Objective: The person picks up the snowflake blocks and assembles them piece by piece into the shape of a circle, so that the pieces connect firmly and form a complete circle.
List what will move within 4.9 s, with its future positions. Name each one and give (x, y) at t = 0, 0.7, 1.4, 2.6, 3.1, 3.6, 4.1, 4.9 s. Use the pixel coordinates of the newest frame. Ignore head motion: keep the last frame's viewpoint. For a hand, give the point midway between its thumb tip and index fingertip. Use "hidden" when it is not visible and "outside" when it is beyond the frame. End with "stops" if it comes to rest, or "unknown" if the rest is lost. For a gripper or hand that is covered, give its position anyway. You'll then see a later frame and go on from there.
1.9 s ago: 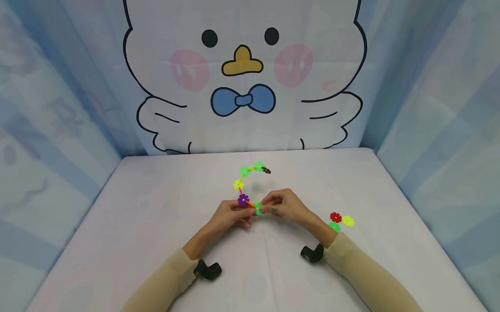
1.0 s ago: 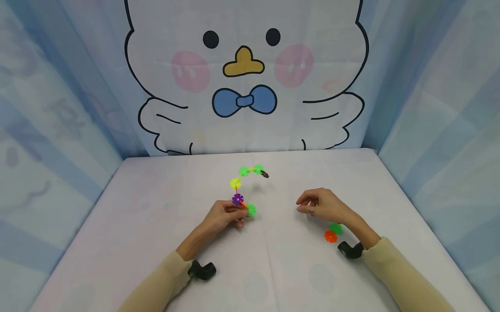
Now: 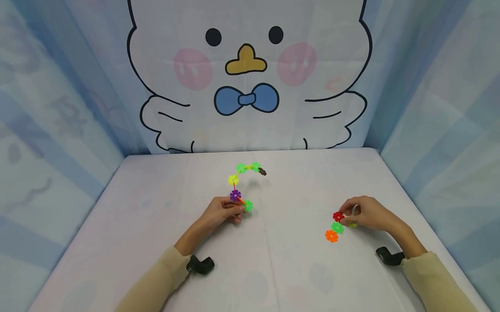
multicolored snowflake block chain: (235, 181) (238, 182) (244, 183) stops
red snowflake block: (338, 217) (323, 208) (274, 205) (266, 210) stops
right hand: (340, 218) (325, 208) (278, 207) (269, 211) (268, 211) stops

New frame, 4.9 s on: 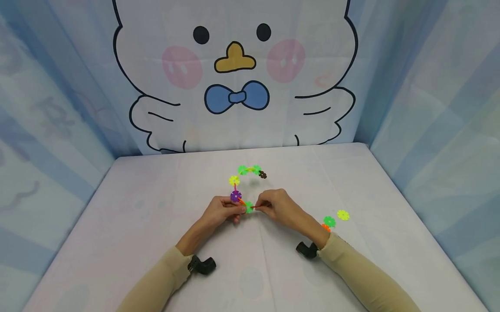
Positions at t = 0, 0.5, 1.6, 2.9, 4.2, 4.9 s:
green snowflake block: (330, 222) (330, 222) (329, 220) (297, 201) (264, 205) (262, 205)
right hand: (257, 209) (264, 204) (330, 222) (302, 205) (269, 207) (267, 207)

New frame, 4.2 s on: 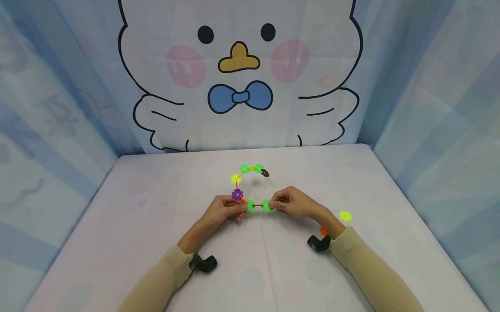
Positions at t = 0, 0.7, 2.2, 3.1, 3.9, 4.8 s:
multicolored snowflake block chain: (237, 180) (237, 180) (243, 170) (259, 173) stops
red snowflake block: (259, 205) (257, 205) (248, 203) stops
green snowflake block: (266, 205) (265, 206) (255, 206) stops
right hand: (272, 207) (270, 207) (261, 207) (261, 214) (323, 226) (333, 228)

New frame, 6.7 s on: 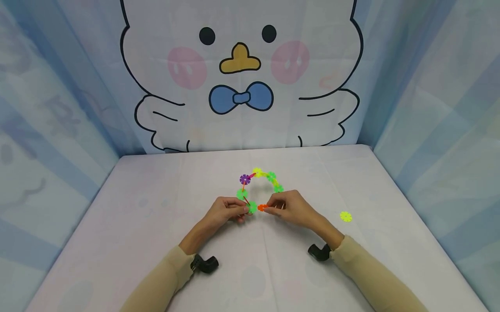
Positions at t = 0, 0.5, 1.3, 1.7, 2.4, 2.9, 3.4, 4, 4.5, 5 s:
right hand: (267, 211) (265, 212) (263, 211) (263, 212) (262, 213) (273, 210) (314, 209) (344, 215) stops

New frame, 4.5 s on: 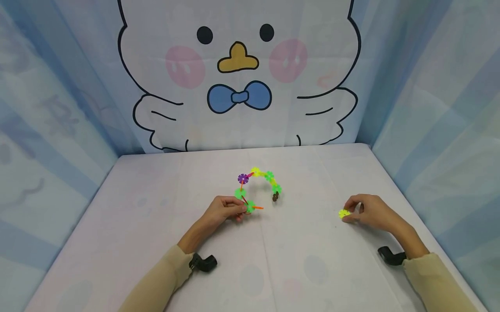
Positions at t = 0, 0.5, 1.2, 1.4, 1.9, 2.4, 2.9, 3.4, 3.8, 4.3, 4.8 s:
yellow snowflake block: (345, 214) (342, 214) (315, 210) (301, 210) (274, 209) (268, 209) (267, 209) (265, 210) (264, 210) (264, 211) (258, 213)
left hand: (249, 208) (249, 208) (248, 208) (248, 208) (248, 208) (248, 208) (248, 208) (248, 208) (248, 208) (249, 206) (255, 217)
right hand: (343, 216) (343, 214) (318, 209) (305, 208) (278, 207) (272, 208) (270, 208) (270, 208) (268, 209) (268, 210) (263, 211)

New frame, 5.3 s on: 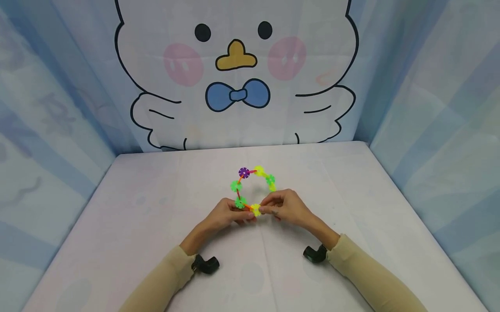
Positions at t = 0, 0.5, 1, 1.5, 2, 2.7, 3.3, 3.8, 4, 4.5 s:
right hand: (262, 209) (276, 191) (273, 196) (270, 198) (270, 199) (270, 202) stops

